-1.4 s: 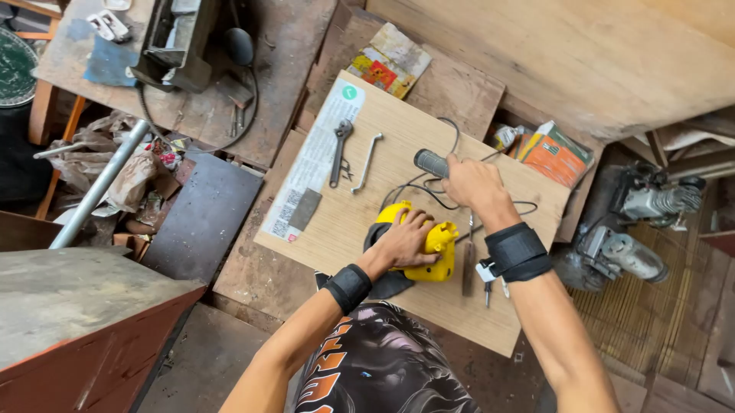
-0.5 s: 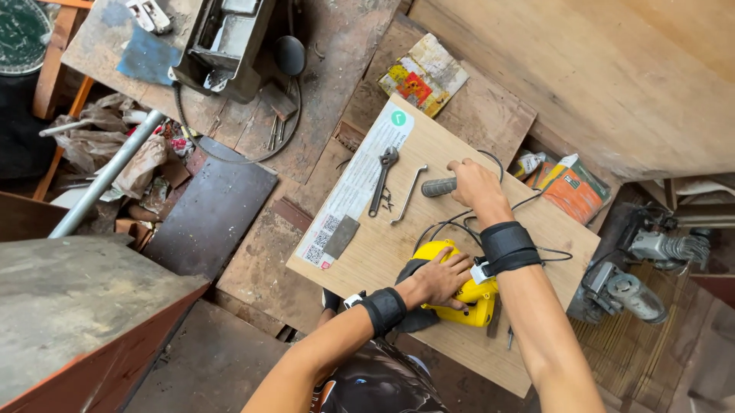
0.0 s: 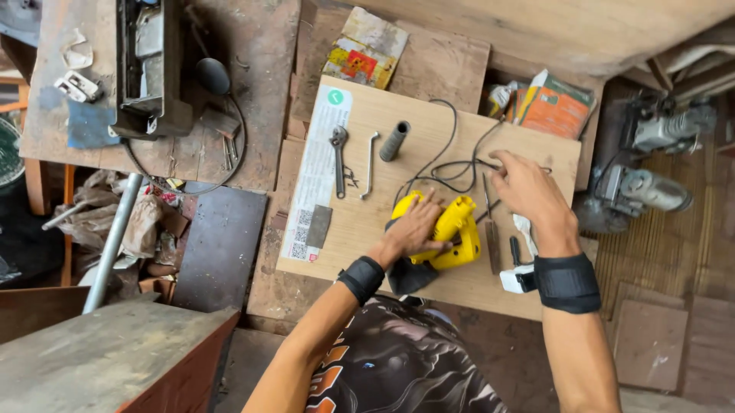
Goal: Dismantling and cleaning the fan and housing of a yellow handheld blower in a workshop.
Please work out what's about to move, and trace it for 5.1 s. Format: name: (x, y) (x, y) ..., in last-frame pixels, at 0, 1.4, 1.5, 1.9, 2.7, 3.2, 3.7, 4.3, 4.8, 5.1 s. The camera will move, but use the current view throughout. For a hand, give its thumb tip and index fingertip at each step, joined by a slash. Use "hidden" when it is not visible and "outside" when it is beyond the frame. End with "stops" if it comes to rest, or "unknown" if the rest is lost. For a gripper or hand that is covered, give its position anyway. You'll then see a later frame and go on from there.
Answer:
yellow blower body: (448, 235) (461, 248) (464, 247) (459, 248) (456, 245) (459, 245) (463, 244) (469, 237) (471, 232) (475, 230)
yellow fan housing cover: (405, 211) (443, 249) (446, 248) (438, 247) (434, 243) (438, 241) (441, 240) (451, 232) (449, 232) (456, 231)
black cloth dust bag: (409, 276) (436, 283) (440, 284) (435, 286) (428, 282) (432, 282) (434, 280) (433, 270) (427, 264) (439, 233)
left hand: (452, 247)/(443, 202) (457, 249)/(455, 219) (463, 251)/(468, 221) (456, 253)/(460, 224) (457, 251)/(465, 214) (452, 247)/(456, 210) (472, 247)/(459, 223) (452, 251)/(447, 195) (431, 250)/(425, 204) (434, 236)/(420, 233)
right hand: (490, 173)/(494, 156) (464, 234)/(472, 216) (464, 240)/(473, 219) (461, 249)/(458, 221) (461, 250)/(456, 217) (461, 246)/(455, 220) (460, 251)/(456, 229) (488, 246)/(479, 227) (502, 240)/(504, 208) (503, 238)/(504, 211)

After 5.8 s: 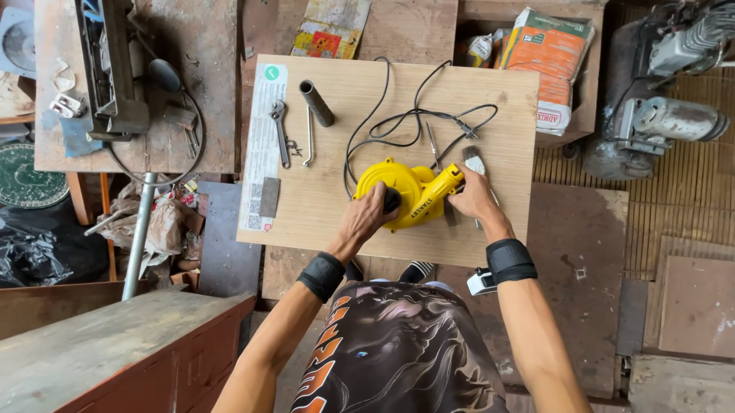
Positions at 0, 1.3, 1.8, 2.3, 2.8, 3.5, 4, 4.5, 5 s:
yellow blower body: (416, 193) (393, 198) (388, 199) (382, 198) (386, 201) (393, 209) (395, 198) (399, 187) (400, 191)
yellow fan housing cover: (393, 193) (369, 199) (365, 199) (362, 196) (366, 202) (370, 213) (368, 194) (374, 191) (376, 196)
black cloth dust bag: (389, 201) (356, 205) (351, 207) (350, 203) (327, 228) (345, 240) (337, 215) (347, 200) (348, 197)
left hand: (398, 208)/(381, 195) (353, 209)/(352, 191) (365, 212)/(349, 194) (362, 209)/(347, 189) (389, 196)/(372, 168) (389, 208)/(378, 180) (388, 225)/(379, 195) (393, 241)/(389, 221) (391, 247)/(389, 229)
right hand: (454, 196)/(458, 163) (414, 192)/(407, 172) (407, 194)/(398, 177) (400, 195)/(390, 175) (396, 198)/(387, 172) (392, 194)/(386, 177) (397, 213)/(393, 185) (404, 233)/(397, 207) (407, 246)/(399, 223)

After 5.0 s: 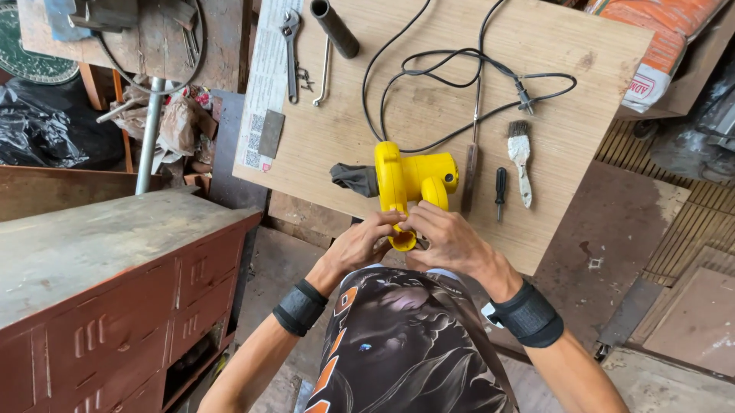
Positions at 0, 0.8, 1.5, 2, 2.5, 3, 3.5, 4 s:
yellow blower body: (418, 184) (405, 167) (423, 175) (442, 182) (441, 178) (435, 171) stops
yellow fan housing cover: (387, 184) (376, 175) (403, 197) (413, 195) (415, 196) (409, 188) (406, 187) (411, 191)
black cloth dust bag: (354, 178) (340, 200) (381, 227) (391, 227) (395, 227) (393, 219) stops
black-handled screwdriver: (501, 192) (501, 192) (501, 192) (516, 185) (514, 185) (448, 210) (433, 199) (448, 197)
left hand: (392, 244)/(393, 229) (406, 206)/(397, 162) (418, 164)/(400, 158) (427, 160)/(402, 162) (420, 151)/(411, 156) (416, 154)/(410, 150) (414, 153)/(410, 152) (421, 155)/(414, 159)
right hand: (410, 251)/(406, 225) (416, 207)/(405, 162) (421, 185)/(416, 151) (506, 198)/(523, 183) (517, 201)/(531, 195) (452, 223)/(454, 204) (437, 212)/(440, 195) (448, 209)/(453, 195)

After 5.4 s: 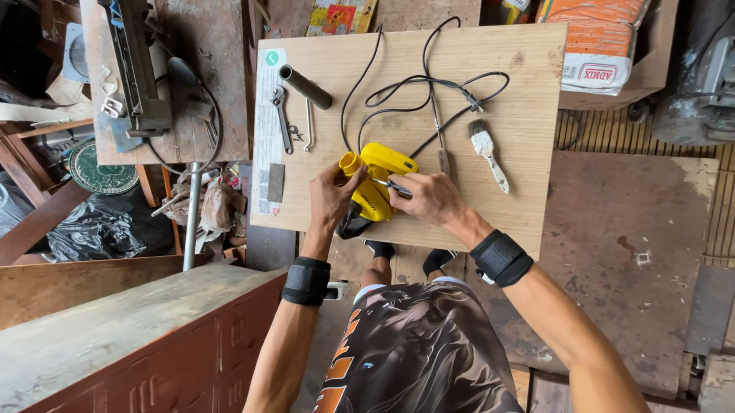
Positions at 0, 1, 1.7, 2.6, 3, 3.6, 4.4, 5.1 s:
yellow blower body: (382, 174) (382, 175) (383, 176) (383, 174) (383, 175) (379, 175) (379, 193) (379, 193)
yellow fan housing cover: (365, 198) (364, 200) (361, 201) (360, 201) (359, 200) (352, 202) (283, 201) (218, 185)
black cloth dust bag: (351, 224) (350, 224) (347, 224) (346, 225) (348, 226) (344, 226) (311, 222) (250, 219)
black-handled screwdriver: (395, 187) (398, 187) (384, 182) (383, 183) (374, 176) (368, 174) (392, 158) (413, 174)
left hand: (363, 170)/(355, 161) (363, 173)/(355, 166) (361, 178)/(356, 165) (359, 177)/(352, 163) (358, 179)/(351, 163) (354, 182)/(343, 163) (249, 184)/(246, 165) (165, 173)/(179, 175)
right hand: (392, 194)/(393, 181) (393, 195)/(393, 180) (388, 189)/(388, 173) (385, 190)/(385, 174) (381, 187)/(381, 169) (377, 182)/(382, 172) (440, 158)/(448, 143) (460, 178)/(470, 167)

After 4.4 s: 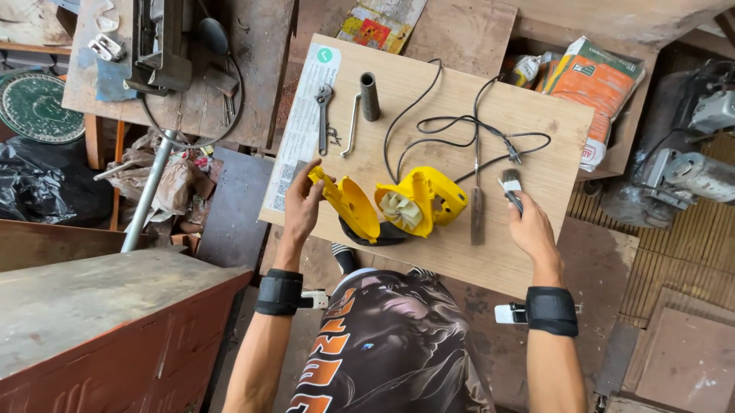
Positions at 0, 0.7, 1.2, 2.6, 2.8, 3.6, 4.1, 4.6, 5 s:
yellow fan housing cover: (351, 206) (288, 173) (308, 195) (332, 196) (322, 173) (307, 175) (346, 170) (374, 169) (351, 172)
black cloth dust bag: (377, 234) (315, 218) (308, 240) (316, 242) (309, 247) (306, 250) hidden hidden hidden
black-handled screwdriver: (512, 198) (494, 212) (482, 228) stops
left hand: (322, 180)/(319, 160) (231, 144)/(242, 150) (214, 180)/(231, 167) (244, 170)/(262, 165) (253, 178)/(233, 155) (306, 249)/(258, 129) (334, 248)/(298, 133) (334, 255)/(307, 141) (326, 251)/(319, 147)
right hand: (508, 204)/(512, 192) (493, 222)/(505, 214) (487, 229)/(503, 217) (339, 230)/(341, 207) (337, 204)/(341, 182) (328, 178)/(335, 139) (375, 158)/(362, 122) (413, 165)/(397, 141) (376, 180)/(392, 132)

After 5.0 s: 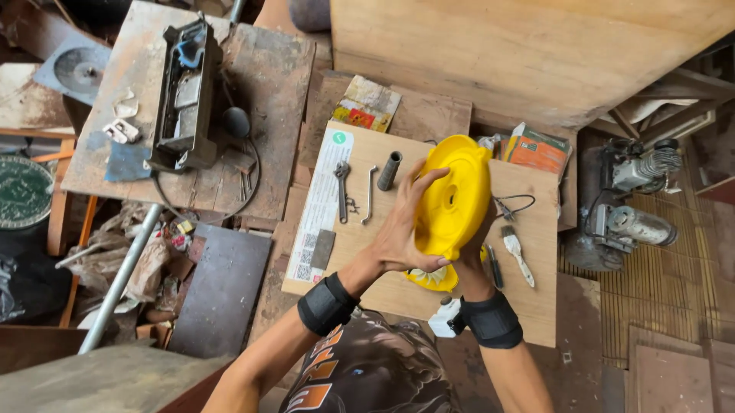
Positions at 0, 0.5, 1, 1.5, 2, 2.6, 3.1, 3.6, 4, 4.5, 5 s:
yellow fan housing cover: (452, 198) (455, 206) (443, 211) (449, 223) (495, 234) (498, 240) (424, 206) (334, 213) (357, 247) (353, 260) (348, 275)
black cloth dust bag: hidden hidden (477, 210) (473, 251) (518, 264) (519, 280) (501, 245) (437, 220) (421, 190) (451, 171) (418, 135)
left hand: (450, 264)/(440, 174) (446, 271)/(442, 181) (431, 275)/(432, 189) (443, 288)/(437, 193) (502, 301)/(473, 205) (516, 306)/(486, 215) (427, 270)/(412, 203) (316, 223)/(334, 216) (359, 273)/(352, 256) (353, 275)/(347, 269) (345, 282)/(343, 284)
right hand: (468, 206)/(467, 171) (465, 204)/(458, 173) (475, 202)/(457, 192) (483, 210)/(462, 206) (530, 218)/(505, 213) (527, 215)/(500, 215) (539, 205)/(496, 210) (464, 183)/(434, 177) (443, 190)/(456, 175) (472, 150)/(485, 142) (422, 147)/(431, 127)

